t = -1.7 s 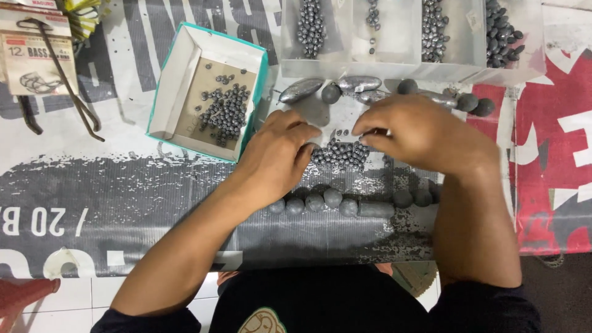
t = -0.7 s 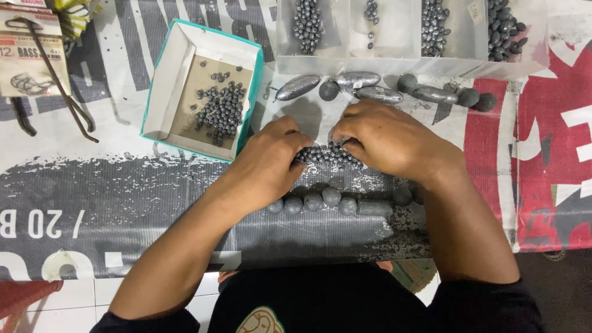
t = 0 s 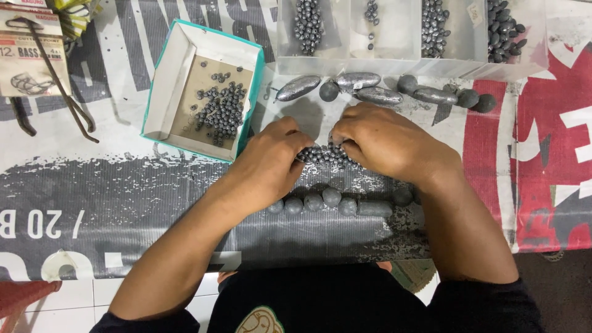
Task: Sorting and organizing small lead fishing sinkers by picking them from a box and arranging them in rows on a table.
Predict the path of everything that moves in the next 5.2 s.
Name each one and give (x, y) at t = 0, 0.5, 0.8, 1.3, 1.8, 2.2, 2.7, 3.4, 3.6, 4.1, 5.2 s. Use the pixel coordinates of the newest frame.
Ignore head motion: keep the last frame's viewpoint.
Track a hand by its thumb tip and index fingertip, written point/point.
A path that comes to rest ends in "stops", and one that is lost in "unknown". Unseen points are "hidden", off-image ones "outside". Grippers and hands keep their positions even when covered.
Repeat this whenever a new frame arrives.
small lead sinker: hidden hidden (329, 137) (326, 133) (323, 117) (323, 128) (338, 77) hidden hidden hidden hidden
left hand: (299, 162)/(308, 146) (303, 159)/(310, 144) (331, 146)/(323, 126) (327, 132)/(327, 122) (315, 125)/(318, 107) (318, 126)/(316, 114) (312, 128)/(317, 112) (311, 142)/(314, 137) (310, 143)/(314, 140) (313, 141)/(314, 141) (334, 138)/(336, 131)
right hand: (346, 148)/(340, 146) (346, 145)/(340, 145) (337, 139)/(327, 134) (336, 132)/(324, 125) (335, 127)/(323, 112) (327, 137)/(319, 120) (340, 74)/(343, 71) (350, 133)/(341, 129) (344, 135)/(339, 130) (336, 141)/(329, 138) (340, 136)/(321, 137)

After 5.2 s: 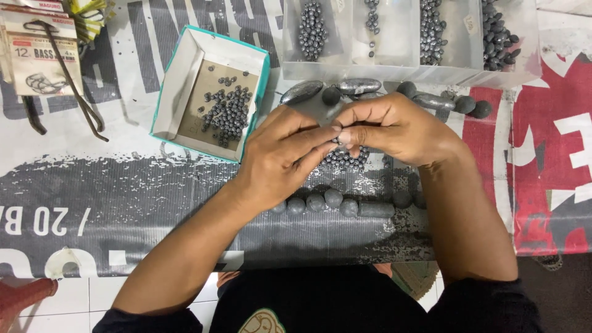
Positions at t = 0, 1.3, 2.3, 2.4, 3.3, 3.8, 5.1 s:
small lead sinker: (336, 140) (318, 124) hidden hidden hidden hidden hidden
left hand: (335, 139)/(337, 132) (325, 133)/(326, 120) (234, 109)/(221, 97) (237, 105)/(229, 93) (327, 143)/(318, 134) (243, 109)/(226, 110) (298, 161)/(297, 162)
right hand: (341, 138)/(322, 139) (339, 125)/(333, 92) (341, 154)/(329, 148) (338, 153)/(326, 149) (325, 142)/(333, 145) (311, 156)/(300, 148) (319, 162)/(318, 159)

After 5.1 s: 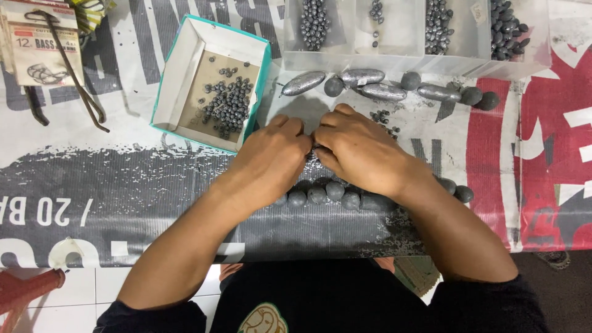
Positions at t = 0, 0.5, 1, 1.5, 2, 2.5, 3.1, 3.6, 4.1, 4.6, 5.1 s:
small lead sinker: hidden hidden hidden (316, 126) (316, 116) (308, 99) hidden hidden hidden hidden hidden
left hand: (300, 153)/(300, 154) (292, 153)/(306, 152) (299, 150)/(311, 143) (310, 126)/(316, 121) (307, 121)/(313, 105) (307, 108)/(298, 83) (308, 138)/(318, 123) (304, 147)/(304, 151) (305, 168)/(306, 154) (305, 162)/(304, 157) (313, 140)/(322, 125)
right hand: (322, 154)/(320, 151) (317, 156)/(322, 148) (334, 135)/(330, 128) (322, 126)/(315, 116) (318, 124)/(313, 107) (313, 102)/(306, 95) outside (319, 26)/(313, 17) (345, 137)/(334, 129) (332, 148)/(333, 145) (334, 136)/(332, 130)

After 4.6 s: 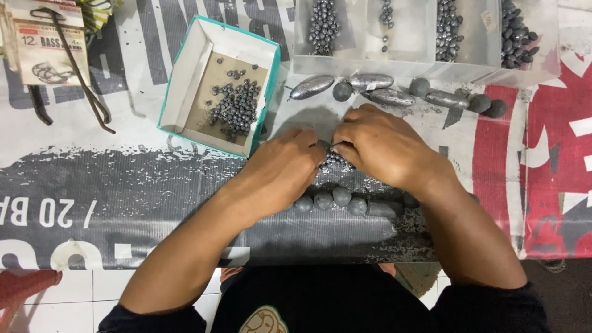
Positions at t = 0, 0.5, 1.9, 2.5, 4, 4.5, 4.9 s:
small lead sinker: hidden (337, 138) (359, 85) hidden hidden hidden hidden
left hand: (313, 167)/(312, 162) (322, 146)/(332, 132) (331, 129)/(325, 138) (274, 90)/(263, 90) (319, 160)/(316, 160) (324, 167)/(318, 166) (336, 136)/(334, 131)
right hand: (340, 154)/(341, 151) (343, 143)/(341, 137) (367, 95)/(368, 80) (348, 118)/(338, 112) (351, 159)/(343, 150) (348, 163)/(340, 154) (344, 131)/(334, 117)

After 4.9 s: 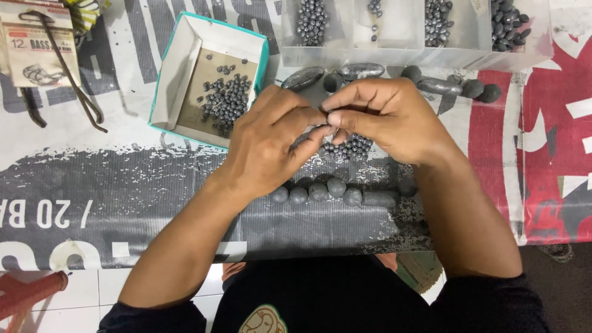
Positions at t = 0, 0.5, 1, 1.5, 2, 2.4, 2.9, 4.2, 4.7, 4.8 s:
small lead sinker: (327, 116) (331, 103) hidden hidden hidden hidden hidden hidden hidden hidden
left hand: (324, 125)/(322, 120) (325, 122)/(321, 109) (316, 129)/(315, 121) (316, 145)/(314, 153) (320, 149)/(318, 149) (322, 146)/(321, 148) (320, 147)/(320, 150) (323, 109)/(327, 106) (335, 118)/(327, 110) (334, 119)/(325, 108)
right hand: (332, 121)/(322, 107) (333, 111)/(328, 95) (346, 12)/outside (344, 136)/(335, 132) (340, 141)/(335, 137) (349, 135)/(346, 131) (348, 144)/(339, 142) (332, 112)/(322, 104) (335, 115)/(327, 107) (336, 117)/(330, 106)

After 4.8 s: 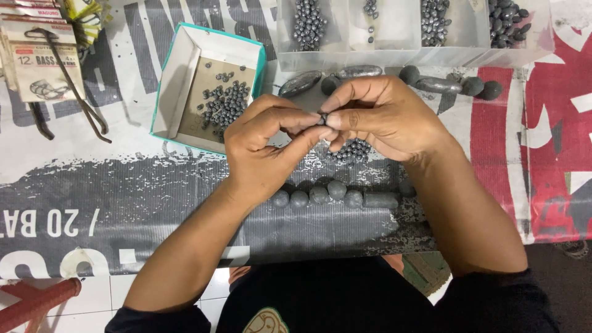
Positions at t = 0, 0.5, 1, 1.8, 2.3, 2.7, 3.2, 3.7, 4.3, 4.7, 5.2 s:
small lead sinker: (323, 118) (315, 115) (309, 96) hidden hidden hidden hidden hidden hidden hidden hidden
left hand: (327, 126)/(317, 116) (322, 120)/(310, 116) (315, 118)/(301, 97) (314, 135)/(314, 125) (328, 161)/(324, 149) (324, 157)/(322, 150) (324, 156)/(324, 153) (309, 130)/(313, 126) (317, 115)/(321, 107) (321, 120)/(321, 115) (322, 118)/(324, 108)
right hand: (330, 123)/(324, 113) (322, 118)/(313, 112) (312, 98)/(308, 92) (338, 69)/(335, 61) (339, 149)/(337, 151) (339, 148)/(339, 149) (343, 150)/(340, 143) (338, 171)/(327, 165) (339, 117)/(330, 107) (333, 117)/(323, 112) (327, 125)/(327, 111)

